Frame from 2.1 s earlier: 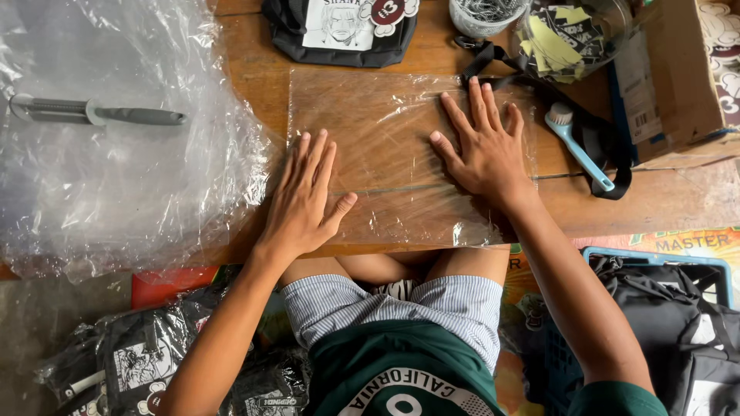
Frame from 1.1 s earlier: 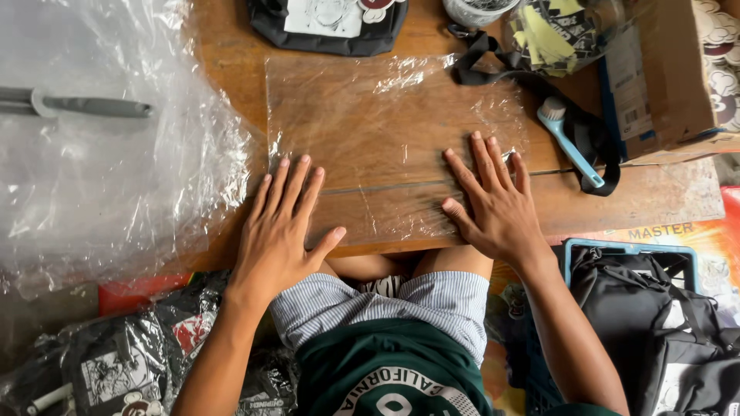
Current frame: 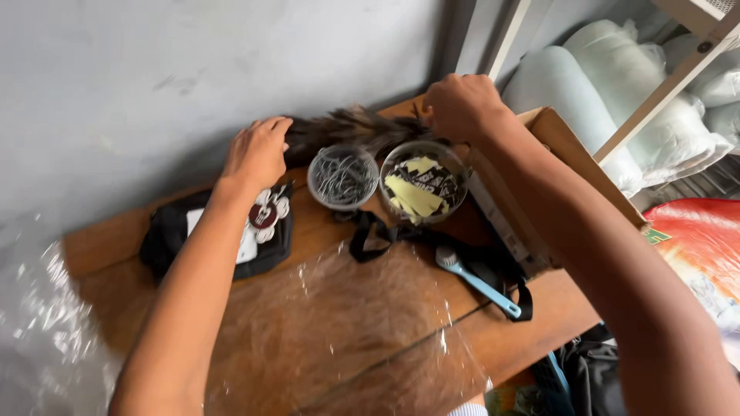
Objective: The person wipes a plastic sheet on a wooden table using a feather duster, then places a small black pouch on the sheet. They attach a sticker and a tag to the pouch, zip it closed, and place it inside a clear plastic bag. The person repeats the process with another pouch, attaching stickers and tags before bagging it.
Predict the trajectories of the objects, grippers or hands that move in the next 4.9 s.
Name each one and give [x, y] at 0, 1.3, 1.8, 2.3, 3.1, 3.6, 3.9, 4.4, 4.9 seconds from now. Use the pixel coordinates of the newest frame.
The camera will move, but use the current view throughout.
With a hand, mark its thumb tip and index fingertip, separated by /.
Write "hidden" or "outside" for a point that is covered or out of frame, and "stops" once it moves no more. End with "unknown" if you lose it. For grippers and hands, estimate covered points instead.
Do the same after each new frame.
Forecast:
flat clear plastic bag: [341, 341] [341, 341] [327, 351] stops
brown feather duster: [376, 131] outside [419, 362] [314, 409] [410, 324] [335, 353] [408, 323] [407, 361] [283, 399]
left hand: [279, 146]/[289, 121] outside outside/[258, 415] outside outside outside outside outside outside
right hand: [433, 112]/[424, 109] outside outside/[466, 399] outside outside/[447, 357] outside/[386, 381] outside/[446, 357] outside/[457, 407] outside/[328, 415]

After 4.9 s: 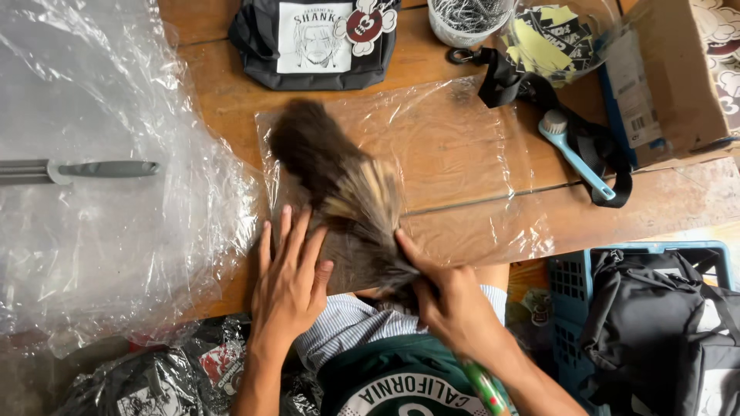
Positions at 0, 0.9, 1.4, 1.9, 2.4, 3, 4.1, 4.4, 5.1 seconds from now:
brown feather duster: [361, 208] [441, 230] [347, 212] [392, 186] [394, 171] [488, 214] [463, 227] [489, 211] [387, 228]
left hand: [330, 261]/[325, 227] [318, 255]/[318, 224] [313, 254]/[316, 234] [313, 258]/[310, 228] [315, 259]/[303, 227] [297, 286]/[294, 270] [296, 292]/[289, 263] [296, 297]/[289, 267] [300, 299]/[287, 267]
right hand: [421, 279]/[399, 232] [495, 327]/[486, 274] [423, 281]/[398, 237] [451, 277]/[441, 232] [451, 236]/[429, 186] [529, 316]/[522, 263] [516, 321]/[507, 268] [526, 311]/[526, 266] [460, 323]/[435, 259]

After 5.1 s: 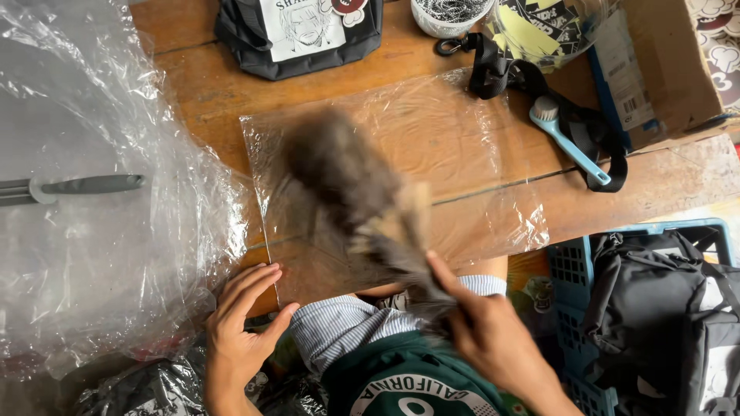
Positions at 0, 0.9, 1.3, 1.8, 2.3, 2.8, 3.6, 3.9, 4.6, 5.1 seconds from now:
flat clear plastic bag: [391, 185] [394, 186] [394, 184] [396, 204] [453, 164] [397, 173] [388, 172] [385, 181] [380, 189] [378, 182]
brown feather duster: [379, 225] [433, 183] [516, 193] [484, 292] outside [644, 164] [397, 259] [477, 214] [523, 191] [501, 238]
left hand: [296, 303]/[280, 272] [303, 305]/[291, 284] [307, 308]/[303, 294] [275, 308]/[274, 308] [119, 143]/[121, 150] [250, 98]/[249, 111] [352, 256]/[324, 245] [364, 252]/[348, 192] [356, 254]/[336, 200] [352, 254]/[343, 225]
right hand: [458, 318]/[429, 255] [478, 267]/[471, 200] [548, 287]/[549, 274] [549, 299]/[552, 262] outside [598, 268]/[587, 260] [471, 341]/[448, 272] [528, 297]/[518, 236] [550, 290]/[554, 229] [553, 338]/[548, 275]

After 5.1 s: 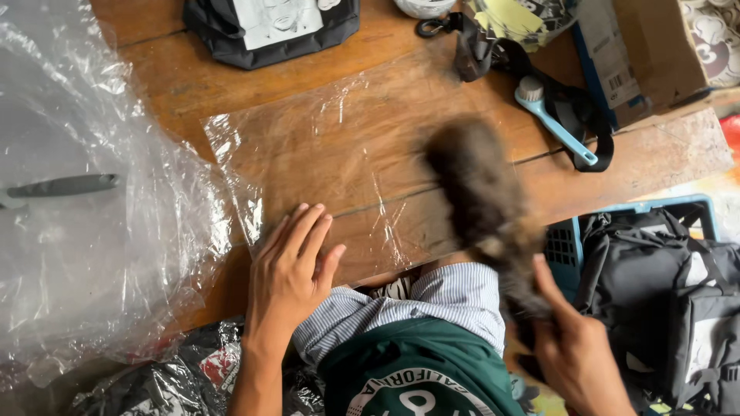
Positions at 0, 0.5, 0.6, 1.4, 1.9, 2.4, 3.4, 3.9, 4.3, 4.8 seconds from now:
flat clear plastic bag: [364, 173] [367, 168] [373, 171] [378, 179] [370, 181] [373, 177] [378, 173] [370, 181] [373, 181] [376, 174]
brown feather duster: [491, 225] [307, 235] [327, 214] [396, 157] [392, 189] [317, 228] [349, 142] [473, 140] [436, 172] [384, 237]
left hand: [341, 247]/[330, 219] [287, 281]/[278, 254] [292, 281]/[280, 246] stops
right hand: [544, 322]/[539, 260] [384, 309]/[353, 251] [398, 278]/[371, 228] [438, 225]/[433, 185] [454, 264]/[436, 238] [406, 300]/[364, 242] [403, 212]/[383, 159] [505, 218]/[507, 172] [484, 244]/[477, 213] [459, 308]/[435, 255]

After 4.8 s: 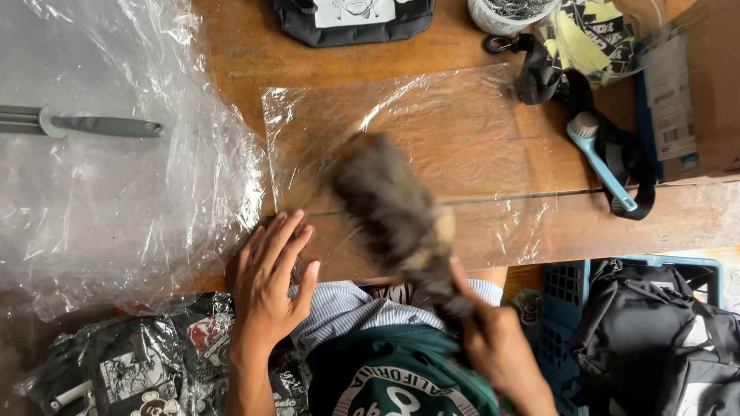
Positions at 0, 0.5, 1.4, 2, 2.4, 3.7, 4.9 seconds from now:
flat clear plastic bag: [410, 173] [412, 177] [417, 172] [410, 179] [411, 171] [411, 171] [401, 189]
brown feather duster: [407, 237] [373, 253] [433, 177] [442, 161] [355, 285] outside outside
black strap with clip: [582, 98] [582, 98] [582, 98] [582, 98] [582, 98] [582, 98] [656, 147]
left hand: [314, 263]/[312, 229] [293, 256]/[303, 236] [284, 253]/[298, 239] [287, 255]/[304, 236] [362, 294]/[350, 207] outside [378, 207]/[368, 152]
right hand: [469, 322]/[454, 265] [443, 345]/[419, 282] [461, 260]/[463, 202] [475, 245]/[479, 189] [474, 364]/[422, 283] outside [565, 99]/[576, 72]

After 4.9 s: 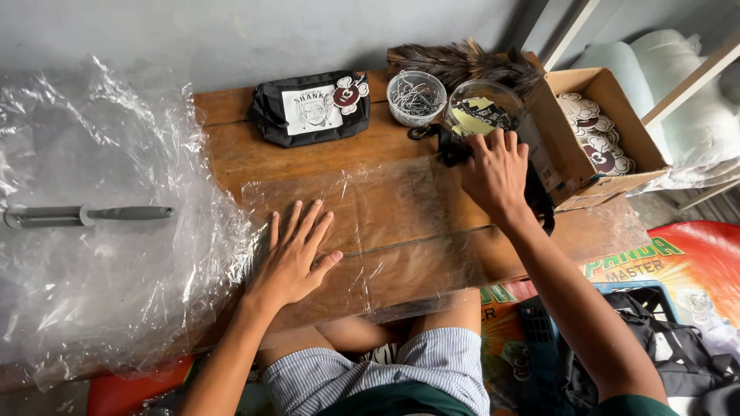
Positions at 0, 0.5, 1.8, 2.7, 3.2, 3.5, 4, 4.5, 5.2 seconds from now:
flat clear plastic bag: [361, 243] [352, 245] [356, 245] [356, 245] [352, 242] [355, 233] [335, 230] [325, 199] [313, 177]
black Shanks pouch with tag: [310, 109] [310, 109] [307, 111] [344, 130] [438, 202] [479, 218] [509, 244] [482, 263] [461, 271]
black strap with clip: [520, 179] [483, 159] stops
left hand: [342, 256]/[331, 216] [325, 256]/[308, 223] [284, 123]/[253, 118] [306, 101]/[290, 85] [339, 250]/[306, 217] [336, 229]/[336, 195] [343, 211]/[339, 176] [373, 279]/[367, 240] [365, 240]/[362, 233]
right hand: [470, 164]/[471, 146] [401, 234]/[404, 195] [345, 157]/[342, 126] [382, 152]/[388, 123] [452, 246]/[468, 219] [470, 268]/[483, 239] [492, 291]/[507, 266] [487, 307]/[502, 282] [466, 323]/[483, 287]

